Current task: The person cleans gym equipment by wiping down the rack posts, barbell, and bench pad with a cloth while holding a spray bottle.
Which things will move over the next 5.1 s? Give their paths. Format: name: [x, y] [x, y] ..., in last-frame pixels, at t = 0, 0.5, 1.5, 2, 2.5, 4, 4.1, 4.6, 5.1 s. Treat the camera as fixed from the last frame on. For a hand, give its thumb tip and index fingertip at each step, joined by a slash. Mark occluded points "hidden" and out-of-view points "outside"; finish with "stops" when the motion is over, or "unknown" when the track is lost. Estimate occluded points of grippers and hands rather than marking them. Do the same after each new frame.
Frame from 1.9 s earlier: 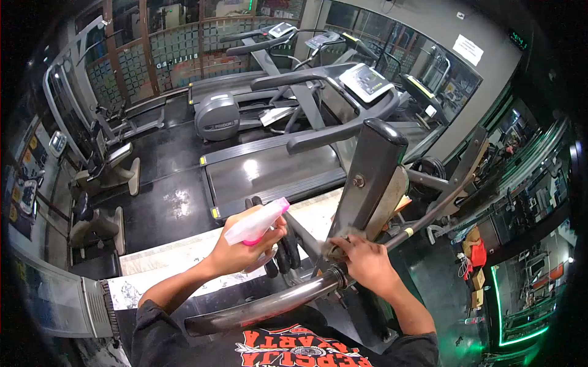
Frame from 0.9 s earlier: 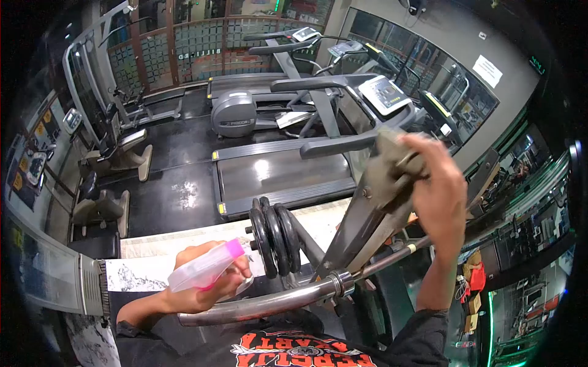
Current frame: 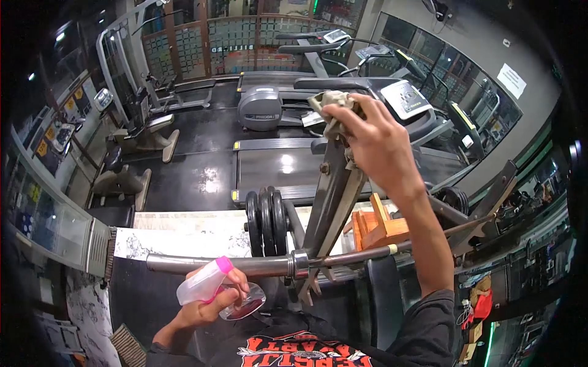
translucent spray bottle with pink nozzle: [207, 283] [221, 324] [216, 307] [218, 303] [230, 292] [296, 324] [302, 326] [310, 317] [308, 315]
olive-gray cleaning cloth: [333, 108] [317, 196] [286, 184] [327, 186] [305, 173] [387, 183] [372, 174] [338, 243] [337, 221]
left hand: [236, 293]/[238, 281] [251, 322]/[248, 314] [236, 314]/[238, 306] [238, 312]/[240, 304] [251, 300]/[253, 292] [317, 318]/[316, 309] [323, 320]/[320, 311] [329, 315]/[327, 304] [328, 311]/[325, 301]
right hand: [343, 140]/[330, 107] [309, 217]/[304, 200] [297, 185]/[288, 181] [310, 192]/[312, 183] [312, 199]/[302, 180] [383, 196]/[400, 173] [369, 188]/[386, 166] [351, 244]/[339, 229] [343, 234]/[345, 215]

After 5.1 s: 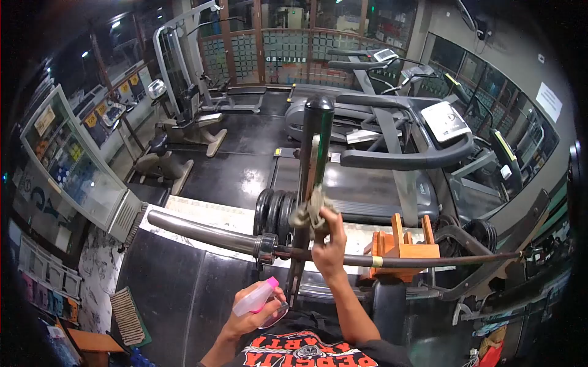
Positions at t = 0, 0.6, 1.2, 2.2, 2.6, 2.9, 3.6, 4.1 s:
translucent spray bottle with pink nozzle: [256, 298] [255, 298] [252, 301] [235, 334] [255, 363] outside [301, 354] [332, 338]
olive-gray cleaning cloth: [312, 213] [337, 191] [315, 240] [303, 240] [345, 251] [374, 257] [323, 247] [336, 257]
left hand: [278, 302]/[279, 290] [277, 303]/[278, 291] [274, 307]/[276, 295] [258, 338]/[257, 328] [275, 366]/[274, 357] outside [322, 350]/[318, 341] [350, 331]/[345, 324]
right hand: [319, 230]/[319, 207] [337, 209]/[357, 180] [332, 246]/[323, 227] [308, 260]/[294, 241] [359, 266]/[347, 252] [384, 273]/[379, 254] [320, 243]/[328, 232] [352, 266]/[340, 256]

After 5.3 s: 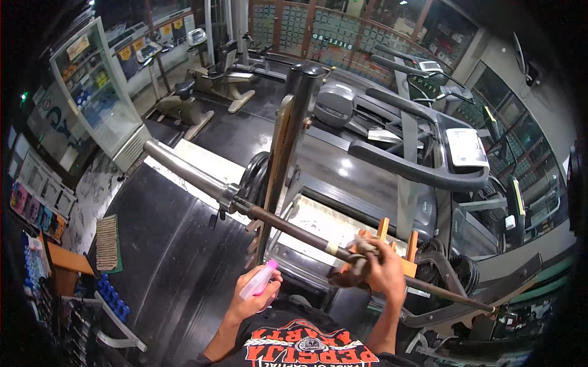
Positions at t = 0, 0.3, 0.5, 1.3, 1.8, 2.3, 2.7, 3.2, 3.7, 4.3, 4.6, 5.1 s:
translucent spray bottle with pink nozzle: [258, 280] [262, 284] [271, 287] [279, 302] [295, 297] [290, 300] [284, 303] [277, 294] [268, 297] [278, 295] [278, 292] [268, 290]
olive-gray cleaning cloth: [360, 257] [348, 251] [309, 237] [334, 247] [372, 260] [349, 243] [310, 232] [329, 251] [281, 248] [298, 231] [322, 255] [377, 283]
left hand: [278, 284]/[278, 274] [282, 288]/[283, 278] [291, 289]/[292, 281] [299, 305]/[299, 293] [314, 300]/[315, 291] [310, 302]/[309, 292] [303, 303]/[303, 294] [297, 295]/[296, 285] [288, 297]/[285, 286] [298, 296]/[296, 285] [298, 294]/[297, 284] [290, 291]/[288, 281]
right hand: [373, 257]/[370, 242] [352, 263]/[351, 245] [312, 246]/[310, 230] [341, 255]/[337, 239] [375, 272]/[374, 254] [354, 243]/[350, 232] [305, 220]/[299, 216] [335, 263]/[326, 247] [293, 263]/[285, 258] [310, 256]/[299, 244] [334, 282]/[328, 276] [383, 303]/[382, 302]

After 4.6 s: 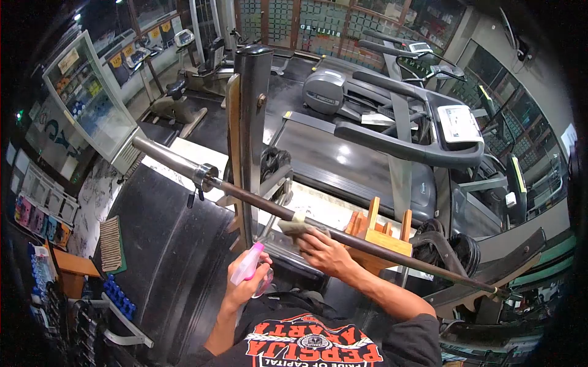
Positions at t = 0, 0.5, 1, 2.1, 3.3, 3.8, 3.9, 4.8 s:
translucent spray bottle with pink nozzle: [247, 264] [239, 263] [247, 259] [310, 254] [273, 256] [235, 228] [234, 216] [235, 137]
olive-gray cleaning cloth: [297, 230] [357, 259] [338, 231] [366, 245] [386, 247] [371, 227] [375, 216] [349, 128]
left hand: [267, 266]/[266, 256] [260, 264]/[258, 254] [267, 263]/[267, 253] [328, 262]/[329, 251] [296, 261]/[294, 249] [257, 225]/[251, 221] [253, 213]/[251, 209] [256, 129]/[245, 132]
right hand: [311, 258]/[304, 251] [365, 280]/[362, 279] [345, 239]/[348, 219] [368, 260]/[365, 250] [383, 264]/[384, 247] [378, 243]/[375, 227] [382, 236]/[377, 219] [363, 131]/[351, 123]

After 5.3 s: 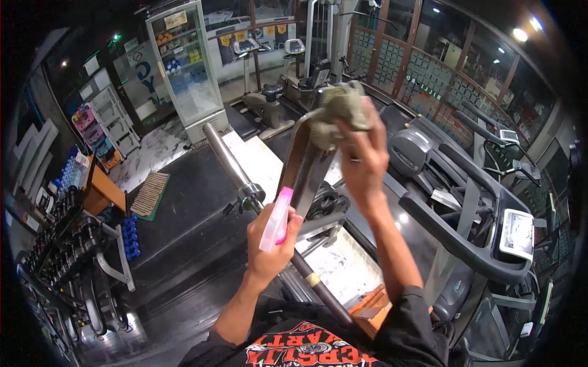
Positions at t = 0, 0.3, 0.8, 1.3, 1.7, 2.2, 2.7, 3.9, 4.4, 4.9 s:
translucent spray bottle with pink nozzle: [277, 220] [267, 250] [271, 269] [269, 271] [267, 272] [268, 275] [268, 275] [272, 272] [271, 277] [268, 281]
olive-gray cleaning cloth: [338, 115] [296, 181] [343, 145] [325, 205] [328, 184] [375, 131] [344, 88] [304, 129] [301, 188] [292, 138]
left hand: [298, 218]/[291, 215] [287, 245]/[283, 244] [292, 265]/[289, 263] [290, 269]/[287, 264] [287, 270]/[286, 265] [288, 272]/[286, 269] [288, 273]/[285, 269] [291, 268]/[289, 263] [291, 274]/[290, 270] [287, 276]/[286, 272]
right hand: [345, 135]/[339, 121] [302, 201]/[301, 198] [337, 168]/[336, 161] [336, 209]/[334, 199] [321, 204]/[318, 187] [383, 150]/[390, 129] [346, 83]/[347, 70] [301, 153]/[289, 139] [309, 205]/[301, 188] [279, 170]/[269, 154]

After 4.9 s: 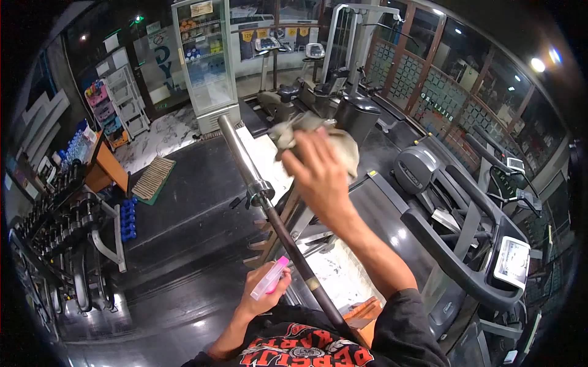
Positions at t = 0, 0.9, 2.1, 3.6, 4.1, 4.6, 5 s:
olive-gray cleaning cloth: [312, 139] [330, 143] [301, 232] [329, 201] [356, 163] [349, 96] [351, 166]
left hand: [288, 276]/[288, 272] [289, 279]/[288, 273] [300, 275]/[299, 270] [295, 273]/[294, 268] [290, 276]/[290, 269] [292, 273]/[292, 266] [295, 275]/[293, 270]
right hand: [295, 170]/[288, 152] [336, 166]/[337, 144] [299, 243]/[298, 237] [324, 210]/[330, 197] [356, 170]/[364, 150] [367, 107]/[342, 95] [355, 170]/[357, 156]

